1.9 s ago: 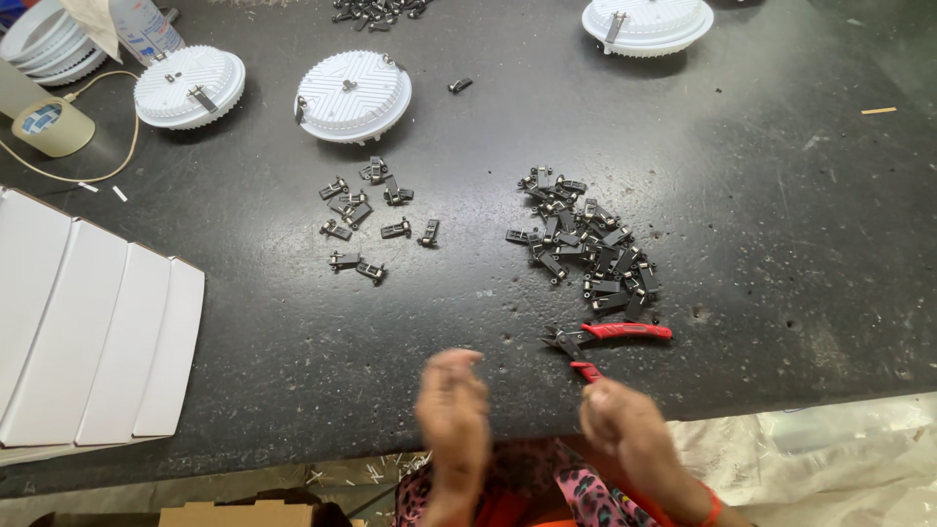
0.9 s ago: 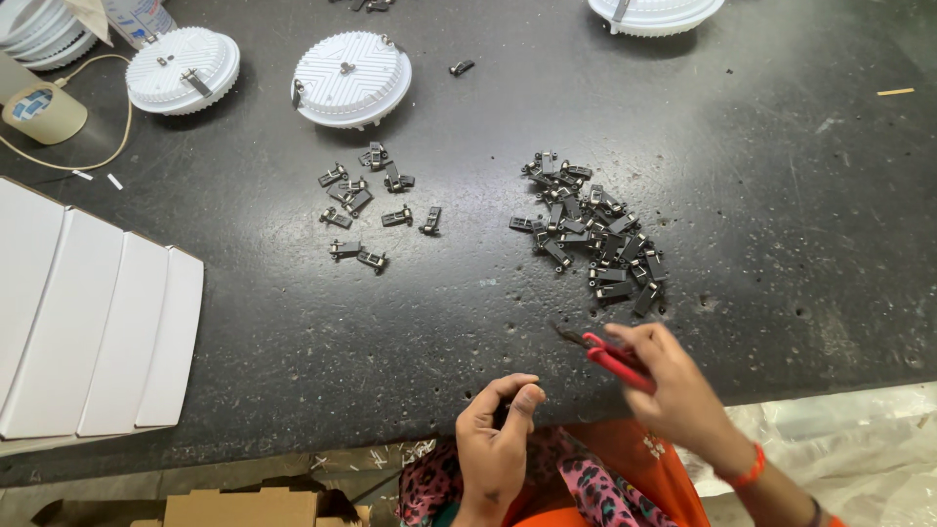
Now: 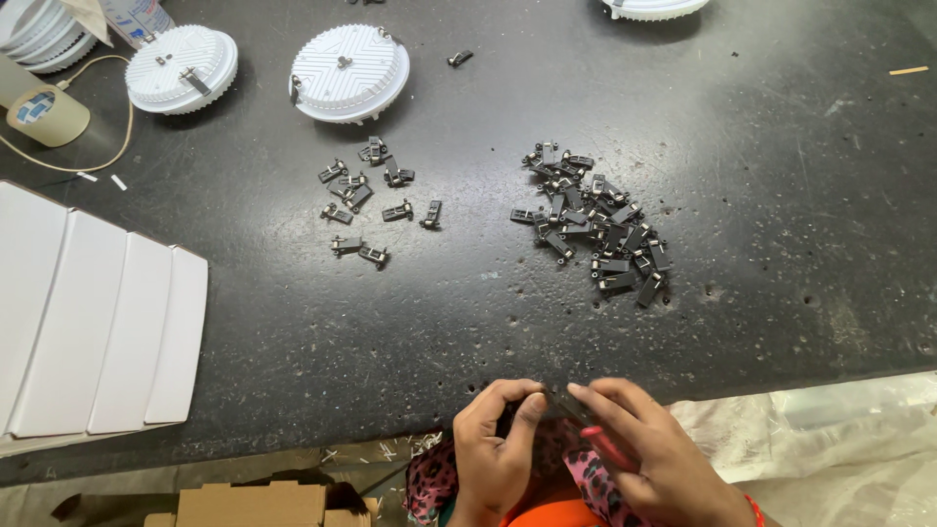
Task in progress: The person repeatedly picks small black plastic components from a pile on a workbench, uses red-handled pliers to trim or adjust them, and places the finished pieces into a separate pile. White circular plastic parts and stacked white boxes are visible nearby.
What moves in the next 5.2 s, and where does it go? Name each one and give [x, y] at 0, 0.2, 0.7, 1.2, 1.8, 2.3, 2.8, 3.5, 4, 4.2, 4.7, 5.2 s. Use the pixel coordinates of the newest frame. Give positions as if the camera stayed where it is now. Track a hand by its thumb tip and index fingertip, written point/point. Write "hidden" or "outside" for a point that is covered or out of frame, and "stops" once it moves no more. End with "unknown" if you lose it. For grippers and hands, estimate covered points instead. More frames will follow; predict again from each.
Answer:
red-handled pliers: [589, 427] [589, 425] [617, 326] stops
small black plastic spring clip: [509, 413] [506, 414] [543, 407] [517, 422] [529, 389] [535, 400] [525, 387] [525, 386] [528, 395] [529, 395] [387, 264] [371, 176]
left hand: [538, 395]/[536, 391] [531, 393]/[533, 386] [536, 401]/[548, 404] [498, 377]/[522, 355] [522, 395]/[518, 372] [544, 414]/[530, 396] [538, 398]/[528, 378] [524, 390]/[519, 368] [531, 398]/[526, 376] [543, 403]/[531, 383] [420, 265]/[410, 249] [527, 255]/[531, 224]
right hand: [607, 453]/[575, 389] [599, 453]/[573, 393] [565, 402]/[561, 371] [539, 433]/[540, 417] [559, 395]/[551, 383] [567, 398]/[561, 395] [572, 392]/[565, 380] [558, 395]/[551, 373] [562, 395]/[562, 378] [563, 393]/[563, 386] [582, 355]/[573, 362] [610, 369]/[599, 372]

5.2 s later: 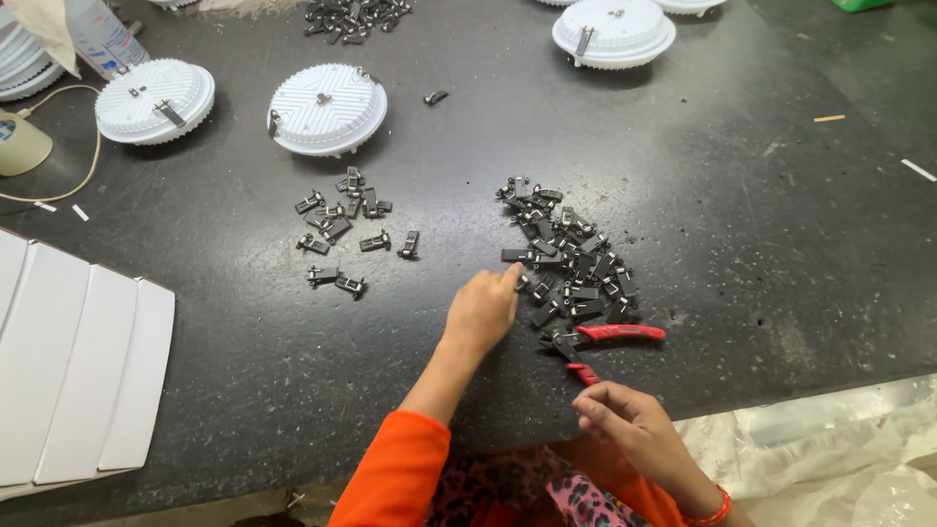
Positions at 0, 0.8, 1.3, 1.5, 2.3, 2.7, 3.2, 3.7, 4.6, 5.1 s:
red-handled pliers: [593, 350] [593, 350] [593, 350] [593, 350] [588, 391] [564, 430] [556, 442] [569, 371] stops
small black plastic spring clip: [521, 281] hidden hidden hidden hidden [499, 436] [492, 445] [531, 438] [503, 428] [510, 423]
left hand: [509, 292]/[513, 263] [552, 405]/[566, 401] [480, 392]/[498, 380] [556, 434]/[555, 413] [508, 419]/[514, 410] [524, 433]/[529, 430] [521, 438]/[523, 431] [521, 448]/[533, 447] [503, 425]/[493, 408] [510, 439]/[506, 415]
right hand: [588, 404]/[577, 406] [564, 436]/[553, 443] [602, 406]/[599, 429] [574, 431]/[548, 430] [603, 424]/[587, 364] [580, 477]/[552, 408] [570, 474]/[548, 423] [540, 458]/[536, 431] [542, 444]/[533, 429] [543, 436]/[540, 425]

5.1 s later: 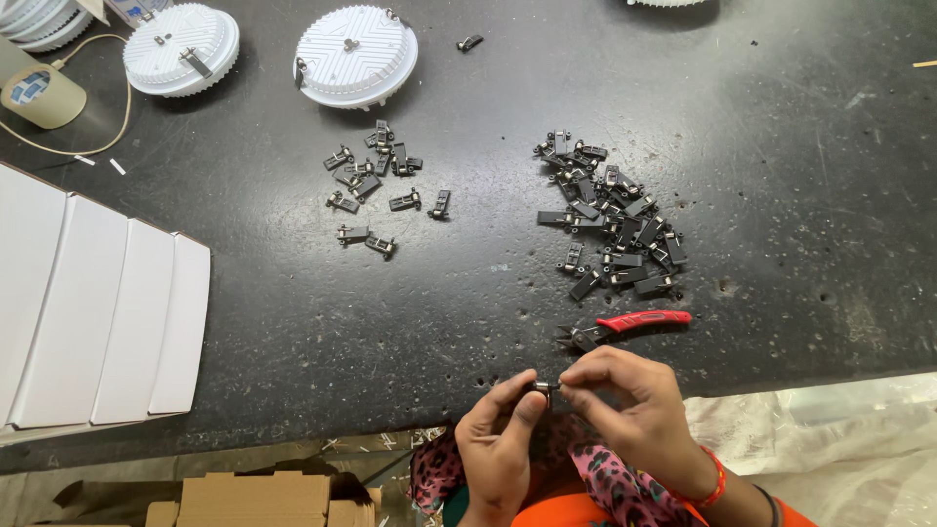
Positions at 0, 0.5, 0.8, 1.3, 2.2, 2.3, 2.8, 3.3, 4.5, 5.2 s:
red-handled pliers: [615, 332] [615, 332] [615, 332] [615, 332] [615, 332] [615, 332] [615, 332] [615, 332] [597, 413] [601, 428]
small black plastic spring clip: [543, 389] [498, 319] [416, 183] stops
small black plastic spring clip: [572, 258] [572, 258] [572, 258] [524, 268] [535, 370] [536, 384] [518, 387] [500, 391] [518, 413] [523, 416]
left hand: [537, 397]/[532, 373] [494, 317]/[491, 304] [517, 246]/[519, 227] [535, 272]/[533, 269] [556, 367]/[550, 349] [554, 371]/[553, 356] [476, 343]/[493, 341] [528, 372]/[531, 359] [550, 398]/[550, 388] [550, 400]/[552, 391]
right hand: [572, 395]/[569, 384] [576, 358]/[561, 342] [612, 362]/[598, 347] [609, 359]/[600, 343] [562, 397]/[555, 385] [564, 398]/[557, 385] [598, 381]/[596, 395] [597, 392]/[599, 334] [586, 440]/[576, 381] [596, 444]/[573, 388]

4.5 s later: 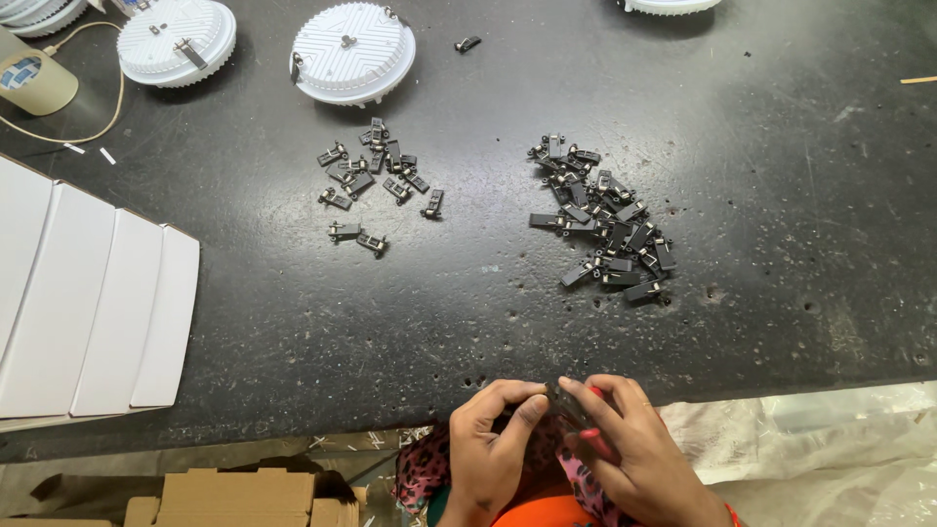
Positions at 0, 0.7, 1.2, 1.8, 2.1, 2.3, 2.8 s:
red-handled pliers: [583, 419] [587, 434] [581, 429] [584, 436] [577, 434] stops

